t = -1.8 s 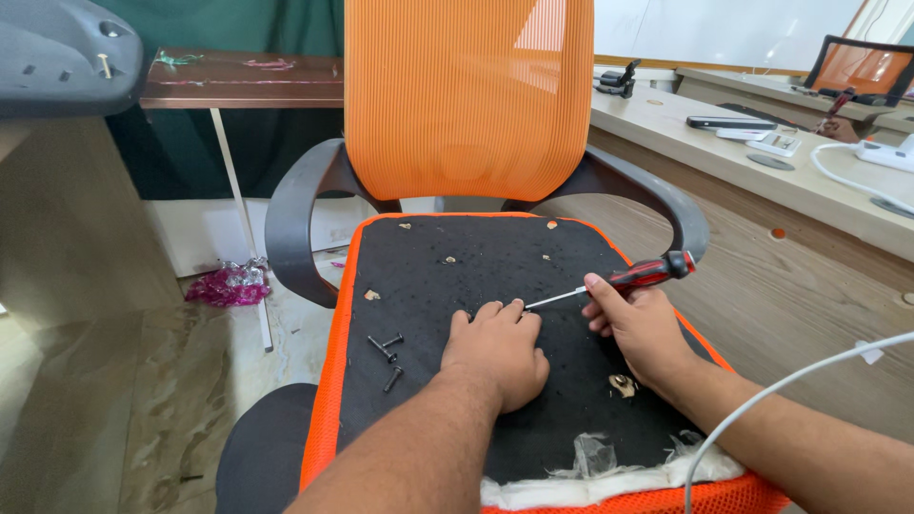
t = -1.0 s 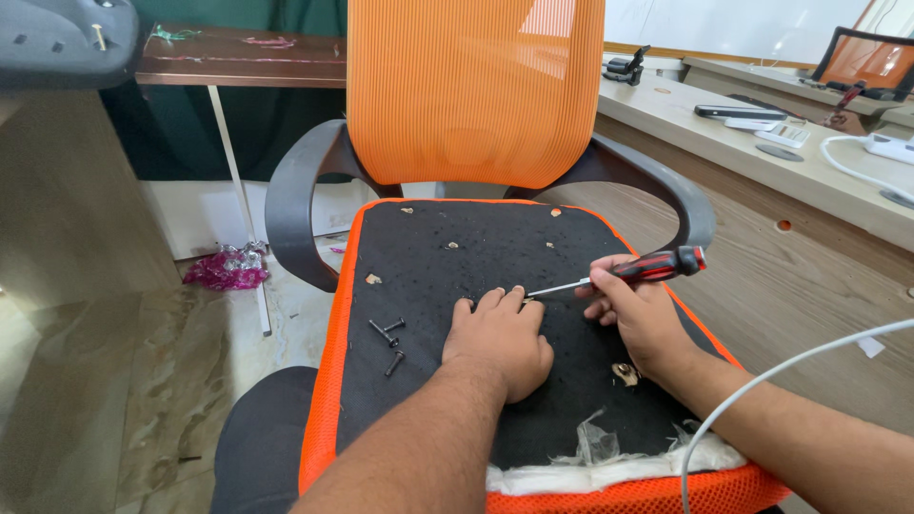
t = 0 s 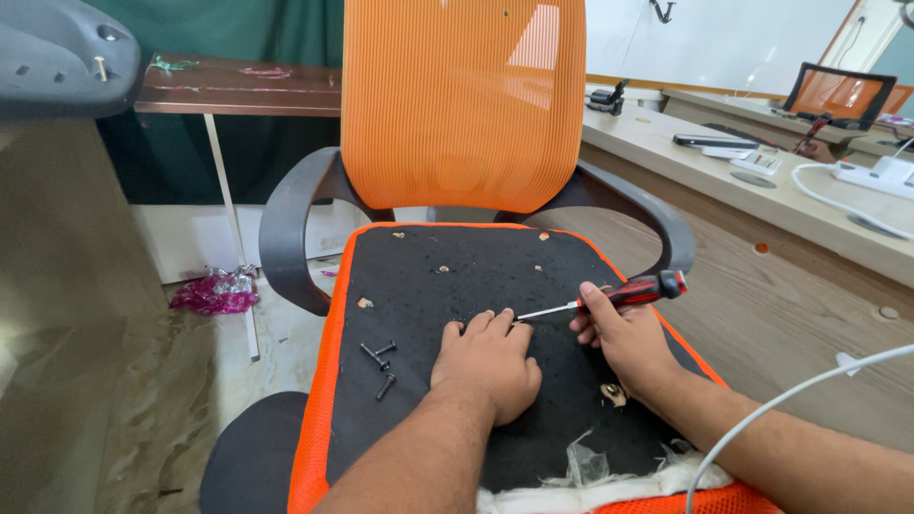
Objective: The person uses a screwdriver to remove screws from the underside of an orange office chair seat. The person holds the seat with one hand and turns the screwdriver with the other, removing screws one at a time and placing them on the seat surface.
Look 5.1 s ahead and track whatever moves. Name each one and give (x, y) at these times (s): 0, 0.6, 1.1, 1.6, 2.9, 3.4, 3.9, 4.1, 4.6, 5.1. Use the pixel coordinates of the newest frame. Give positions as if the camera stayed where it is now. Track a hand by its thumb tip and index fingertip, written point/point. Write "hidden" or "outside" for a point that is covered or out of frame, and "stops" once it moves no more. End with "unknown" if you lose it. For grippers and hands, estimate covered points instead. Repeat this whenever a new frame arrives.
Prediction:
red and black screwdriver: (607, 298) (603, 290) (594, 272) (599, 274) (579, 245) (588, 264) (592, 272) (585, 268) stops
left hand: (531, 364)/(524, 329) (529, 366)/(523, 330) (530, 369)/(524, 333) (531, 368)/(524, 331) (505, 311)/(510, 311) (506, 322)/(509, 319) stops
right hand: (589, 289)/(580, 310) (579, 286)/(599, 268) (582, 279)/(588, 272) (584, 281)/(590, 268) (584, 229)/(588, 228) (601, 244)/(602, 242) (596, 242)/(606, 244) (589, 239)/(602, 239) (597, 236)/(603, 232) (604, 235)/(610, 231)

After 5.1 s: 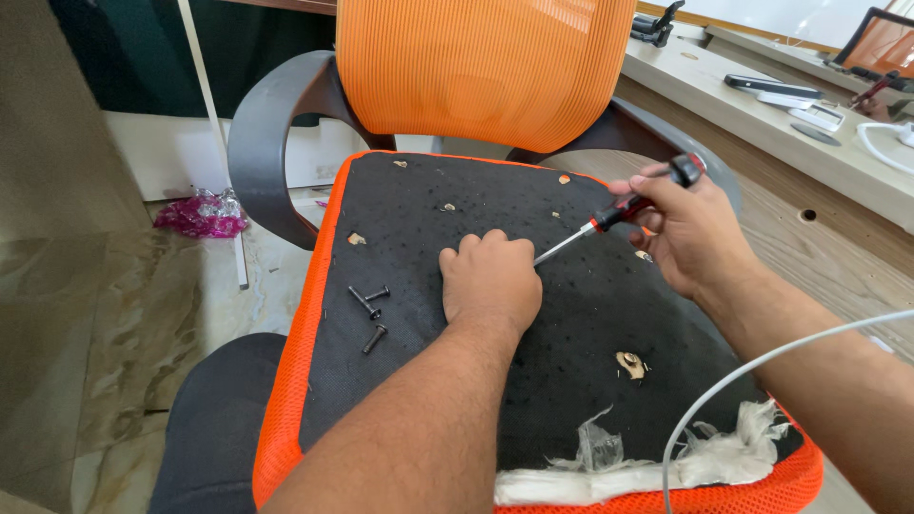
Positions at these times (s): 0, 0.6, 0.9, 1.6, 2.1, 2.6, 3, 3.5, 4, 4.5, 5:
red and black screwdriver: (618, 211) (665, 227) (627, 256) (552, 266) (523, 266) (530, 262) (552, 257) (576, 251) (583, 252) (526, 268) (521, 261)
silver screw: hidden hidden hidden (458, 270) (458, 270) (458, 270) (475, 264) stops
left hand: (520, 272)/(524, 267) (558, 342)/(543, 279) (559, 361)/(540, 297) (499, 373)/(487, 321) (457, 370)/(438, 300) (480, 358)/(461, 289) (516, 350)/(485, 262) (546, 350)/(509, 260) (544, 356)/(516, 258) (444, 370)/(423, 296) (426, 362)/(423, 312)
right hand: (643, 181)/(650, 178) (696, 178)/(693, 183) (648, 213)/(646, 207) (561, 228)/(562, 215) (528, 230)/(531, 215) (537, 227)/(538, 213) (559, 221)/(560, 209) (586, 213)/(584, 204) (596, 213)/(594, 205) (541, 229)/(542, 217) (533, 228)/(534, 215)

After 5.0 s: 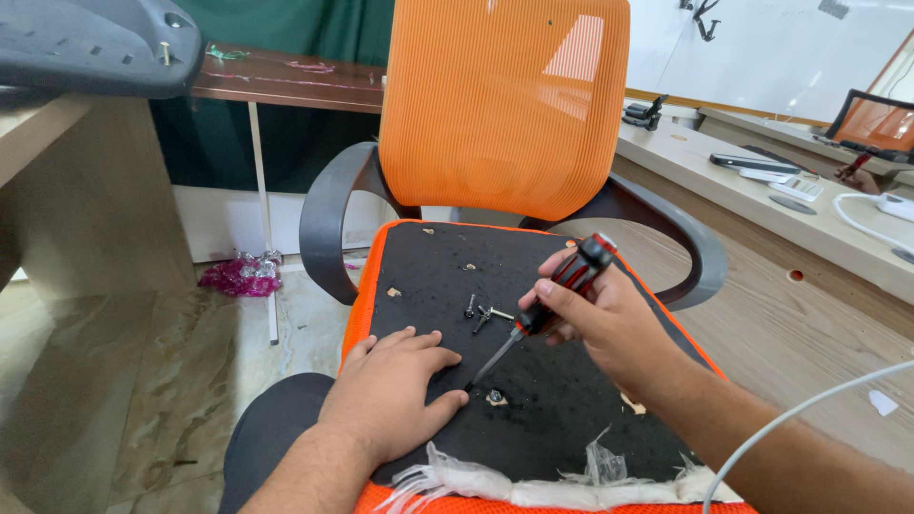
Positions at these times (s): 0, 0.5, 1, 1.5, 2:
red and black screwdriver: (540, 313) (568, 322) (561, 322) (546, 318) (537, 312)
left hand: (459, 402)/(453, 358) (511, 443)/(496, 393) (494, 406)/(494, 394) (503, 407)/(496, 399) (503, 406)/(498, 394)
right hand: (549, 285)/(549, 275) (568, 289)/(568, 277) (565, 293)/(568, 279) (544, 299)/(558, 261) (534, 296)/(533, 269)

